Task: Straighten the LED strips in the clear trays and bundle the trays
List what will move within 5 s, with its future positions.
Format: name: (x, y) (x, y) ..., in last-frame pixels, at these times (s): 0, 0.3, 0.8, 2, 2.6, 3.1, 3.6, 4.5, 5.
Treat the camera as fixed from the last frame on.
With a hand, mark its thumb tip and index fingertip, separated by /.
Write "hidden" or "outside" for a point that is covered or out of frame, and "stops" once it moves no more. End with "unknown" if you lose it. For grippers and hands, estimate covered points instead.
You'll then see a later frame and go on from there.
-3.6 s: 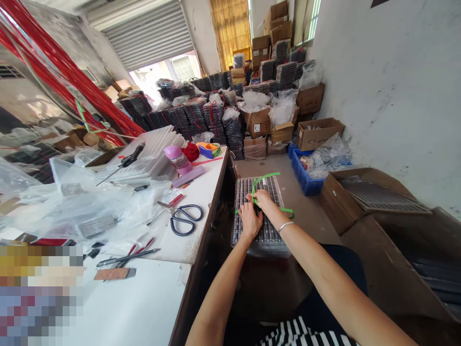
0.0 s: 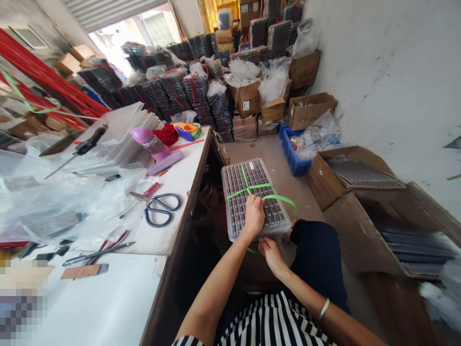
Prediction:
green plastic strap: (254, 194) (255, 203) (259, 205) (257, 213) (264, 205) (266, 202) (259, 190) (250, 216) (249, 211)
left hand: (259, 199)/(261, 206) (253, 204)/(260, 202) (254, 204)/(260, 200) (253, 201)/(258, 194) (253, 188)/(251, 187) (256, 188)/(254, 182) (254, 184)/(251, 182) (262, 229)/(256, 242) (263, 232)/(264, 241)

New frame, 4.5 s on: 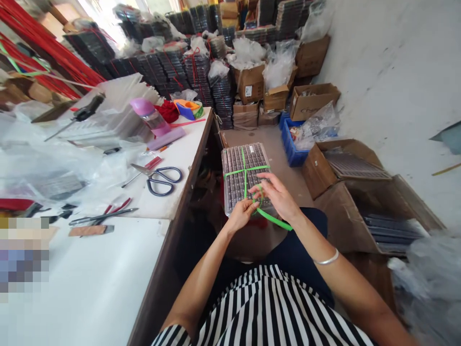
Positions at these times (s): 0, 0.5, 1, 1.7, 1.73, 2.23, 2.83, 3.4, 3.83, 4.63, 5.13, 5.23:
left hand: (258, 202)/(251, 213) (258, 205)/(258, 213) (249, 207)/(254, 214) (250, 196)/(252, 197) (250, 198)/(252, 197) (255, 199)/(253, 206) (258, 200)/(254, 204) (250, 205)/(254, 206) (251, 203)/(258, 200) (249, 202)/(256, 202) stops
right hand: (263, 184)/(259, 180) (254, 219)/(254, 227) (258, 220)/(254, 222) (259, 220)/(255, 224) (259, 221)/(255, 224) (257, 218)/(254, 220) (270, 219)/(262, 215) (259, 205)/(256, 207) (258, 201)/(257, 204) (256, 209)/(253, 202) (255, 211)/(251, 210) (254, 212)/(251, 209)

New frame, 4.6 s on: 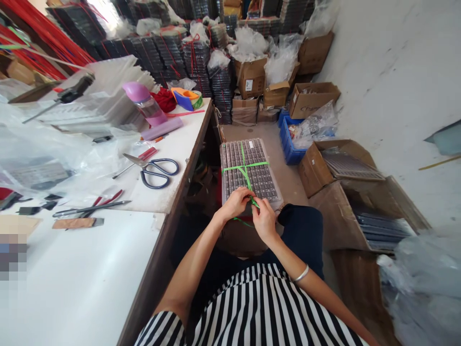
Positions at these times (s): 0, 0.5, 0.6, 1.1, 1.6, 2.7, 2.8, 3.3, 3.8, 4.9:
green plastic strap: (248, 180) (248, 180) (249, 180) (250, 182) (250, 182) (251, 187) (251, 186) (251, 191) (251, 190) (250, 181)
left hand: (248, 198)/(255, 198) (247, 198)/(255, 201) (248, 198)/(254, 201) (248, 198)/(253, 200) (252, 205)/(254, 204) (247, 202)/(244, 206) (246, 202)/(243, 206) (257, 203)/(260, 208) (255, 201)/(257, 209) (249, 205)/(245, 211)
right hand: (255, 205)/(252, 198) (254, 207)/(250, 206) (253, 208)/(250, 205) (251, 205)/(252, 208) (254, 202)/(255, 205) (267, 208)/(272, 208) (267, 210)/(269, 209) (259, 234)/(259, 243) (259, 241)/(258, 250) (259, 205)/(256, 212)

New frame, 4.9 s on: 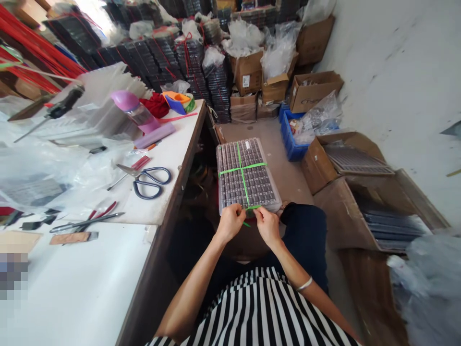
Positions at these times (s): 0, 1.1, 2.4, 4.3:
dark blue-handled scissors: (146, 180) (146, 180) (146, 180) (256, 229)
left hand: (245, 210)/(241, 217) (250, 198)/(247, 195) (249, 206)/(248, 207) unknown
right hand: (255, 209)/(253, 216) (250, 205)/(248, 203) (255, 199)/(250, 204) (241, 241)/(245, 208)

